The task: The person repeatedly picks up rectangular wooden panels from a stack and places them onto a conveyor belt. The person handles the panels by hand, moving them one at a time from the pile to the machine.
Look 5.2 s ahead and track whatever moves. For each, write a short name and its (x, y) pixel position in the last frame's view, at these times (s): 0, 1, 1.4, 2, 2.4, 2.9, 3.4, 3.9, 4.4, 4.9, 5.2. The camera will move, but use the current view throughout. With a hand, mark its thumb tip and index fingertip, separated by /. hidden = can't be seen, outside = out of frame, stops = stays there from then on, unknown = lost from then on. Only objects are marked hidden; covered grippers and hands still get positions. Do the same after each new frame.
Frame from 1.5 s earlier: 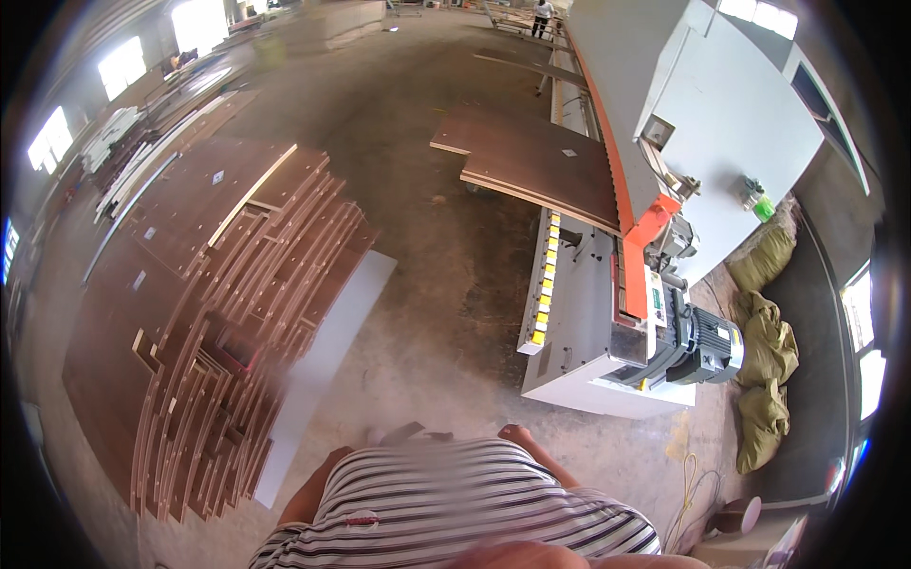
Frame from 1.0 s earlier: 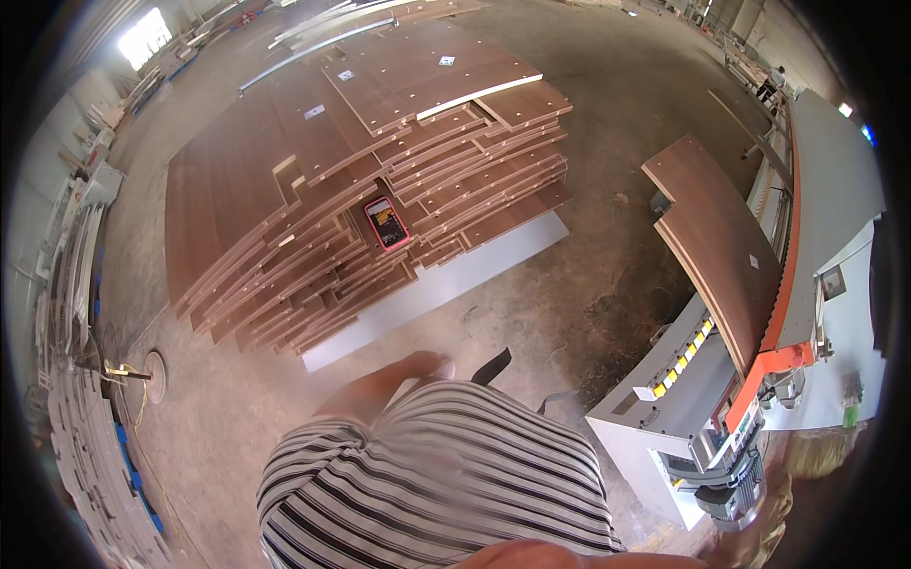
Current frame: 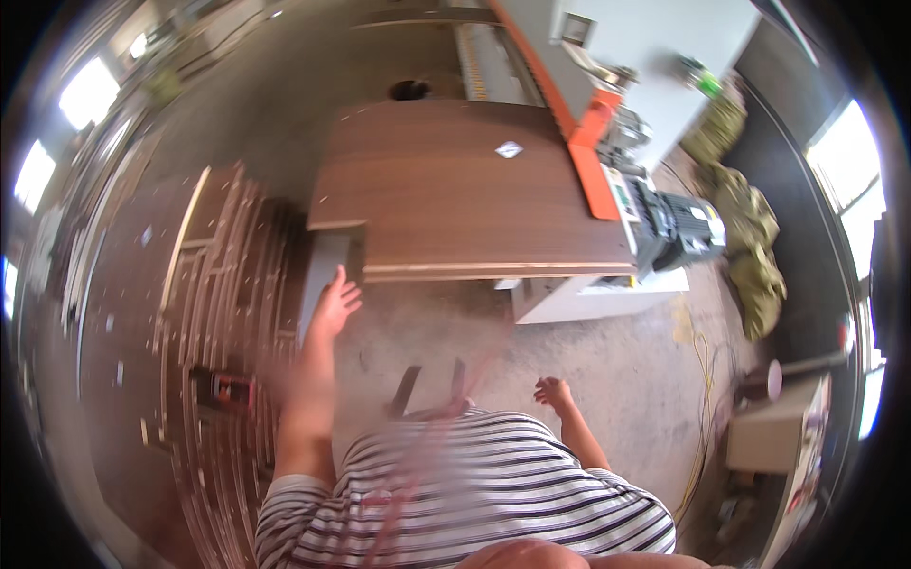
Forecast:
wide brown panel with corner notch: (470, 192) (430, 286) (320, 364) (238, 493) (209, 533) (170, 501) (161, 484) (154, 498) stops
long rectangular brown panel: (434, 18) (434, 18) (434, 18) (434, 18) (434, 18) (434, 18) (434, 18) (434, 18) (434, 18) (443, 212) (436, 214)
left hand: (340, 270)/(346, 279) (351, 379)/(353, 406) (275, 508)/(282, 509) outside outside outside (186, 566)/outside (336, 432)/(315, 423) (327, 305)/(334, 305) (339, 237)/(346, 233) (355, 260)/(353, 252)
right hand: (543, 379)/(539, 387) (621, 279)/(613, 288) (527, 281)/(521, 279) (295, 448)/(296, 439) (261, 543)/(265, 540) (225, 553)/(234, 552) (486, 450)/(489, 447) (478, 405)/(480, 404) (506, 388)/(510, 389) (506, 396)/(506, 400) (599, 316)/(598, 323)

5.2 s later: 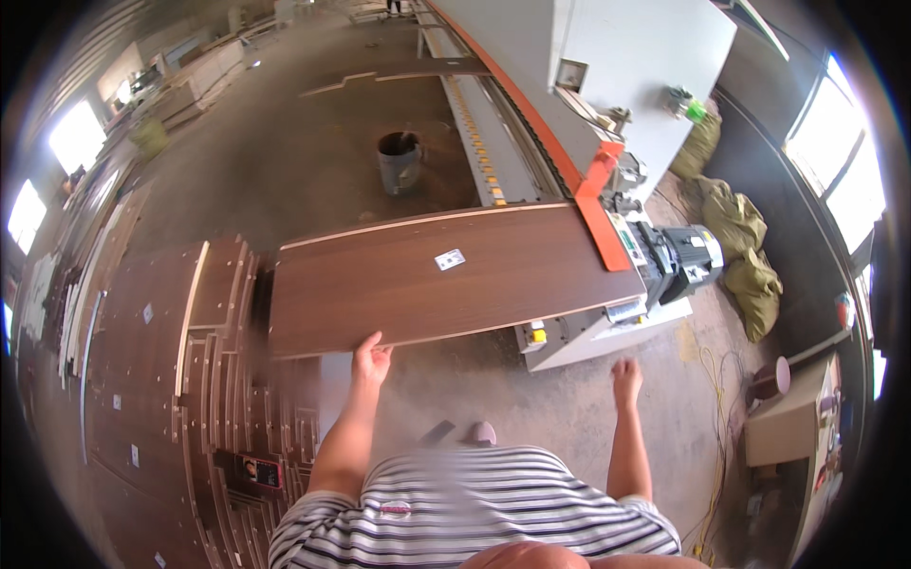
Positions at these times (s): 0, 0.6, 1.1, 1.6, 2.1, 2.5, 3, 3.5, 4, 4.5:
long rectangular brown panel: (453, 279) (391, 364) (234, 348) (143, 320) (139, 303) (139, 297) (143, 300) (140, 300) (148, 296) (148, 296)
long brown panel with U-shaped cutout: (399, 70) (399, 70) (399, 70) (399, 70) (399, 70) (399, 70) (399, 70) (399, 70) (399, 70) (471, 256)
left hand: (379, 336)/(376, 327) (364, 438)/(357, 414) (243, 386)/(249, 377) (205, 518)/(196, 512) (217, 568)/outside (203, 557)/(198, 564) (208, 558)/(198, 562) (194, 543)/(184, 551) (279, 412)/(270, 406) (385, 315)/(393, 306)
right hand: (621, 365)/(620, 371) (646, 308)/(643, 324) (450, 300)/(443, 300) (228, 300)/(242, 309) (225, 277)/(237, 274) (221, 280)/(237, 277) (199, 280)/(215, 277) (195, 290)/(212, 289) (414, 404)/(415, 408) (596, 331)/(592, 340)

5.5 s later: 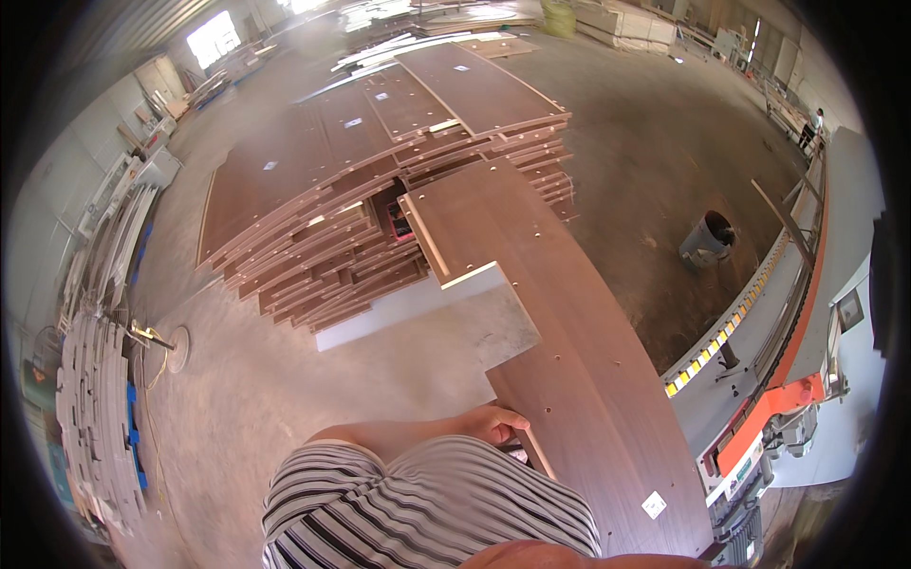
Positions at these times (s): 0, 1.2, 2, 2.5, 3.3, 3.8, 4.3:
long brown panel with U-shaped cutout: (576, 349) (512, 189) (459, 83) stops
small narrow brown panel: (783, 216) (783, 216) (783, 216) (783, 216) (684, 342) (615, 312) (481, 196)
left hand: (524, 421)/(537, 408) (434, 165)/(443, 166) (453, 197)/(458, 189) (433, 251)/(436, 245) (504, 308)/(503, 303) (503, 183)/(539, 210) (370, 265)/(385, 253)
right hand: (697, 510)/(693, 515) (646, 347)/(643, 346) (525, 129)/(524, 143) (509, 250)/(508, 262) (728, 397)/(720, 397) (690, 357)/(687, 353) (494, 162)/(498, 158)

